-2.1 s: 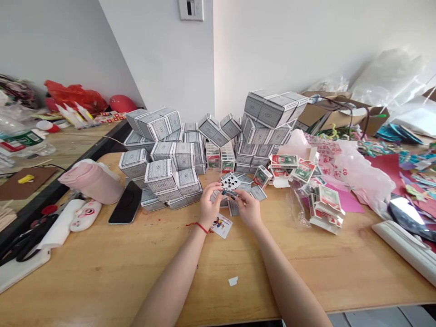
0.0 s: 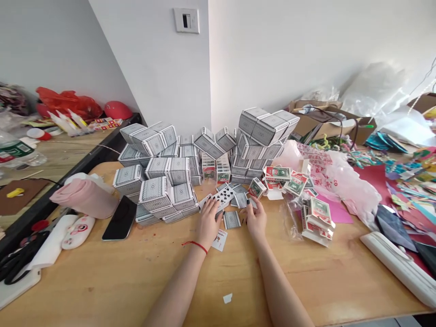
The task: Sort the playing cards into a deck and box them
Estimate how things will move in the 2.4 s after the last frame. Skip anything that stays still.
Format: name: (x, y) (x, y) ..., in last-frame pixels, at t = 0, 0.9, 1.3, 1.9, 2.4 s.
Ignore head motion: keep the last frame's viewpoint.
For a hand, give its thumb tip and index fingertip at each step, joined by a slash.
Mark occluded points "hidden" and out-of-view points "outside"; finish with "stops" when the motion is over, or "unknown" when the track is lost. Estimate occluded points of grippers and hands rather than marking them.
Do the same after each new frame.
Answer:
face-up black-suit playing card: (225, 194) (228, 205) (232, 208) (228, 210) (228, 208)
left hand: (221, 213)/(221, 201) (226, 221)/(230, 221) (230, 222)/(225, 202) (221, 212)/(220, 210) (219, 210)/(218, 210)
right hand: (249, 203)/(249, 198) (239, 205)/(238, 212) (240, 206)/(240, 206) (237, 208)/(238, 212) (240, 206)/(238, 208)

